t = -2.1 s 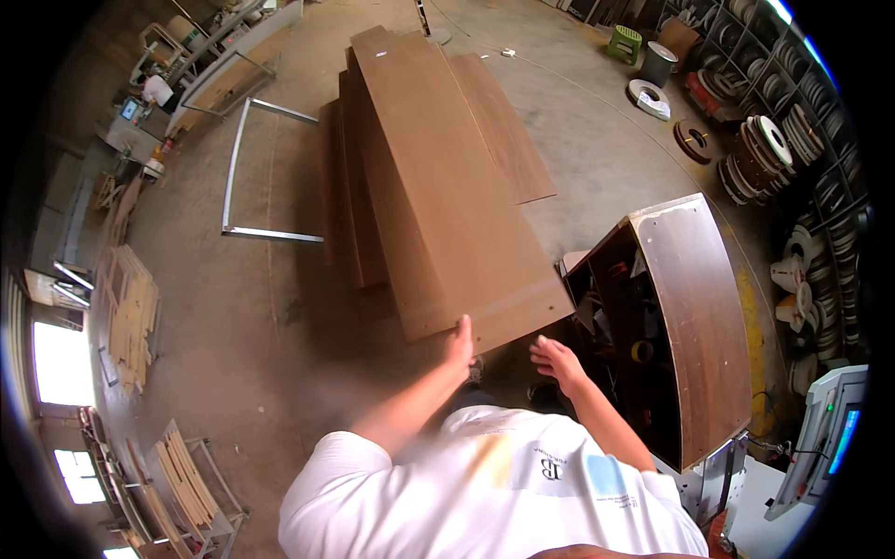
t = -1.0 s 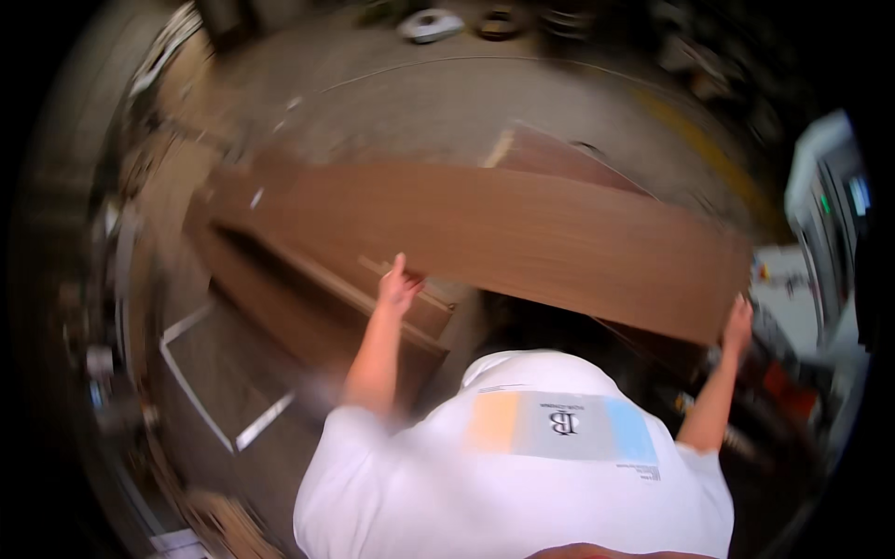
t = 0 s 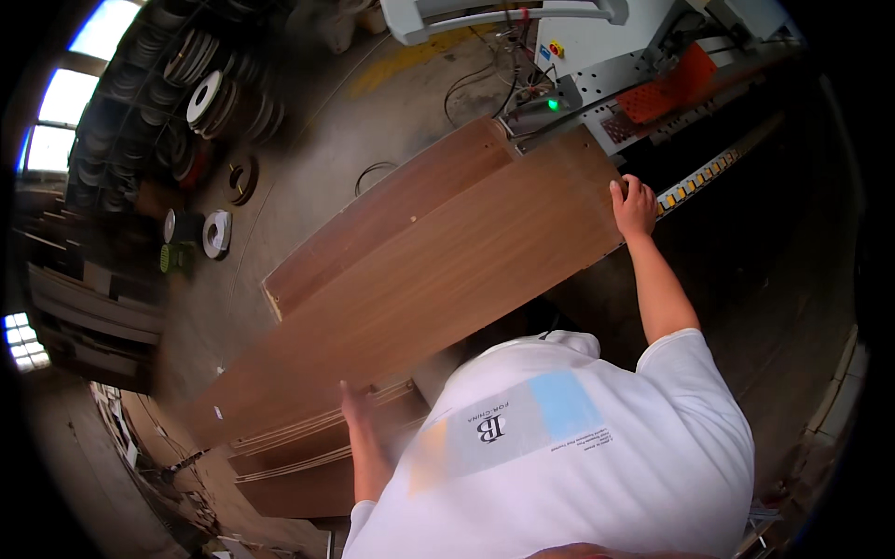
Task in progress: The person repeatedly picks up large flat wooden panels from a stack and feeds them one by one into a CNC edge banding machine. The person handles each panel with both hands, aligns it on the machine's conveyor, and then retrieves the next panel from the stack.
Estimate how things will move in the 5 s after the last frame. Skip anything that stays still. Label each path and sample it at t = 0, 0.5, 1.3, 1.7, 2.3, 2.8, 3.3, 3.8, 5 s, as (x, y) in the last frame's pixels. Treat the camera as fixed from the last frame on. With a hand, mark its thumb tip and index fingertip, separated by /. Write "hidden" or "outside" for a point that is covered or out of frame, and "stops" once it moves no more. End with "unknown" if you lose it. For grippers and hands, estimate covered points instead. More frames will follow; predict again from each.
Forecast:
long brown wooden panel: (420, 286) (457, 248) (441, 262) (449, 252) (481, 232) (480, 237) (428, 256) (484, 233) (582, 200)
air blow gun with black hose: (513, 36) (513, 36) (513, 36) (513, 36) (513, 36) hidden hidden hidden (446, 15)
left hand: (343, 379)/(353, 379) (386, 338)/(395, 342) (348, 354)/(361, 350) (356, 357)/(369, 354) (383, 344)/(395, 341) (436, 309)/(450, 309) (463, 309)/(479, 315) (407, 346)/(418, 356) (455, 40)/(448, 40)
right hand: (615, 184)/(628, 177) (656, 156)/(671, 151) (591, 224)/(594, 244) (600, 220)/(602, 241) (631, 202)/(634, 221) (666, 176)/(669, 193) (625, 196)/(632, 215) (558, 243)/(563, 262) (659, 183)/(660, 203)

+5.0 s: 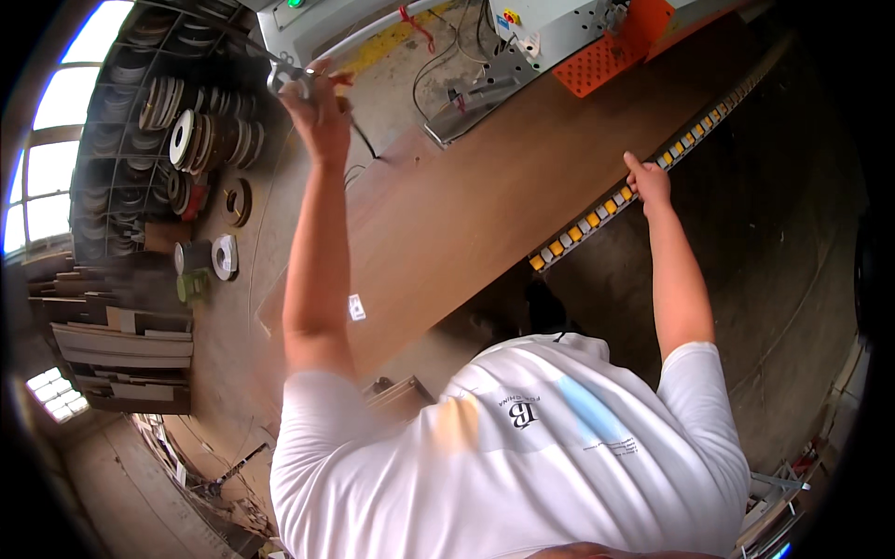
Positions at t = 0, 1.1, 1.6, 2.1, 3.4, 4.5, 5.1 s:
long brown wooden panel: (538, 189) (538, 164) (554, 150) (560, 151) (645, 113) hidden hidden
air blow gun with black hose: (289, 73) (315, 361) (305, 372) (276, 392) (290, 348) (481, 439) (432, 467)
left hand: (326, 80)/(322, 80) (315, 350)/(301, 344) (306, 366)/(295, 360) (286, 388)/(276, 380) (288, 341)/(291, 330) (473, 432)/(480, 429) (428, 456)/(434, 456)
right hand: (625, 155)/(630, 177) (524, 227)/(537, 245) (547, 206)/(554, 228) (478, 266)/(493, 280) (500, 250)/(507, 268) (432, 360)/(431, 349) (420, 372)/(423, 359)

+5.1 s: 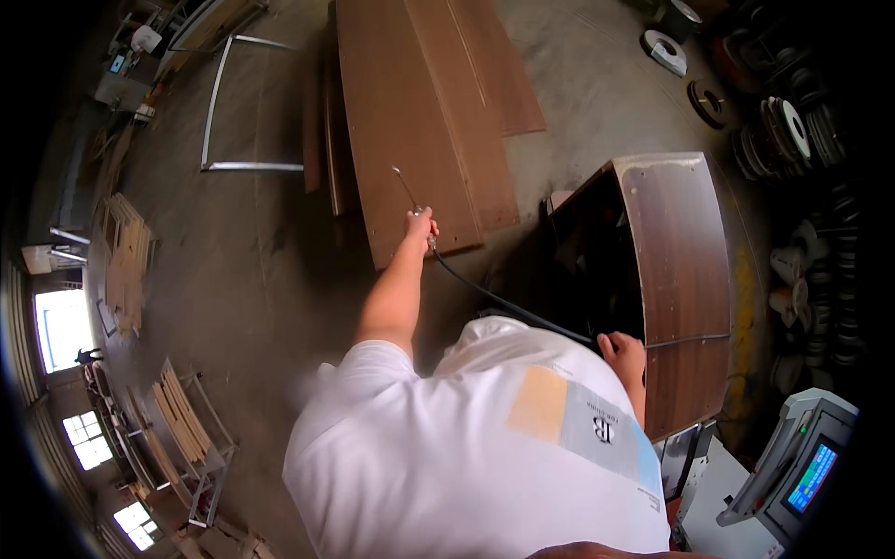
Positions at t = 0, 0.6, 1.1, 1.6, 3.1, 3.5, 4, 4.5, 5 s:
wide brown wooden panel with drilled holes: (394, 119) (394, 119) (394, 119) (394, 119) (394, 119) (394, 119) (402, 144) (385, 103) (445, 110)
air blow gun with black hose: (420, 215) (428, 102) (654, 281) (728, 434) hidden hidden hidden hidden hidden
left hand: (429, 208)/(424, 214) (441, 95)/(435, 101) (660, 282)/(679, 279) (679, 392)/(703, 398) (483, 313)/(482, 310) (417, 289)/(421, 290) (386, 262)/(395, 267) (374, 260)/(384, 263) (458, 284)/(474, 280)
right hand: (603, 338)/(609, 344) (613, 325)/(614, 321) (658, 330)/(670, 310) (739, 450)/(742, 441) (706, 391)/(700, 387) (593, 348)/(588, 356) (577, 373)/(575, 380) (561, 345)/(562, 348) (520, 264)/(518, 263)

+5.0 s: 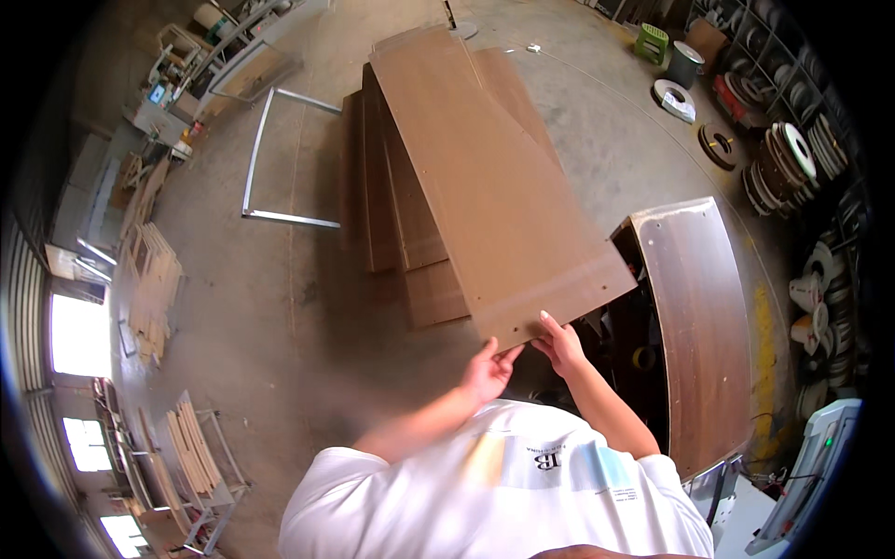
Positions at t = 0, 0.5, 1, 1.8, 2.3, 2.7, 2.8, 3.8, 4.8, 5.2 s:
wide brown wooden panel with drilled holes: (478, 175) (643, 250) (667, 263) (682, 353) (703, 439) (691, 427) (691, 426) (689, 482) (684, 391) (681, 390)
left hand: (492, 338)/(506, 334) (609, 333)/(611, 341) (547, 217)/(553, 227) (552, 215)/(554, 225) (608, 320)/(606, 326) (601, 292)/(596, 301) (601, 287)/(596, 298) (618, 366)/(613, 376) (596, 389)/(589, 390) (816, 427)/(831, 366)
right hand: (549, 317)/(547, 318) (708, 380)/(702, 369) (727, 467)/(719, 471) (644, 504)/(647, 516) outside (616, 520)/(597, 515) (617, 517)/(600, 511) (613, 558)/(598, 553) (623, 458)/(602, 461) (627, 461)/(610, 457)

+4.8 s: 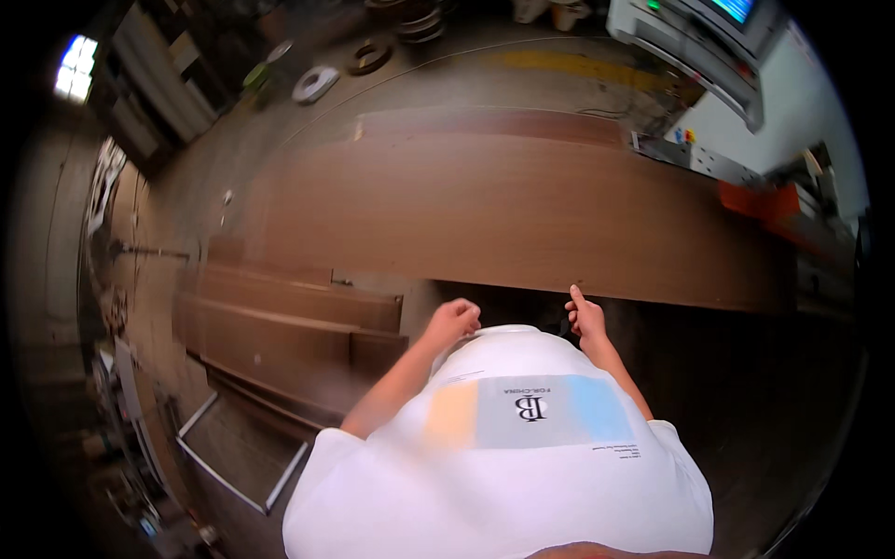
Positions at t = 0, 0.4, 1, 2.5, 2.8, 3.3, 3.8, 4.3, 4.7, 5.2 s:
wide brown wooden panel with drilled holes: (510, 212) (517, 210) (583, 209) (648, 213) (675, 231) (725, 245) (769, 269) (732, 255) (732, 255) hidden
left hand: (476, 308)/(477, 313) (200, 333)/(210, 239) (133, 269)/(140, 202) (156, 357)/(200, 437) (335, 246)/(398, 246) (504, 286)/(504, 286) (551, 309)/(544, 301) (491, 338)/(488, 335) (452, 403)/(458, 402) (396, 412)/(403, 409)
right hand: (575, 287)/(570, 309) (583, 281)/(571, 298) (630, 290)/(620, 307) (522, 286)/(511, 299) (545, 282)/(532, 302) (593, 288)/(577, 308) (638, 286)/(619, 301) (614, 330)/(607, 333) (574, 310)/(575, 313) (548, 327)/(555, 323)

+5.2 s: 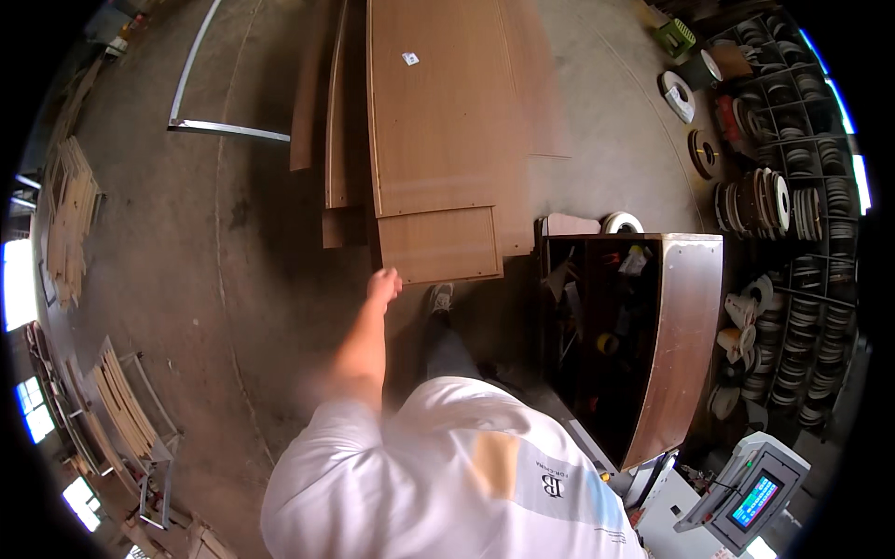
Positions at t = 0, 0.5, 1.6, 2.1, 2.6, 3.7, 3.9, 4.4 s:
shorter brown grooved panel with white label: (434, 91) (451, 106) (525, 124) (591, 196) (613, 232) (628, 405) (620, 406) (618, 409)
left hand: (394, 269)/(398, 275) (379, 197)/(370, 207) (500, 260)/(507, 265) (524, 204)/(529, 219) (524, 169)/(519, 176) (599, 374)/(585, 378) (616, 332)/(605, 338) (604, 323)/(597, 329)
right hand: (547, 422)/(544, 421) (539, 456)/(539, 455) (577, 279)/(565, 278) (673, 329)/(662, 330) (664, 371)/(657, 371) (567, 498)/(555, 491) (571, 487)/(559, 483) (572, 494)/(561, 492)

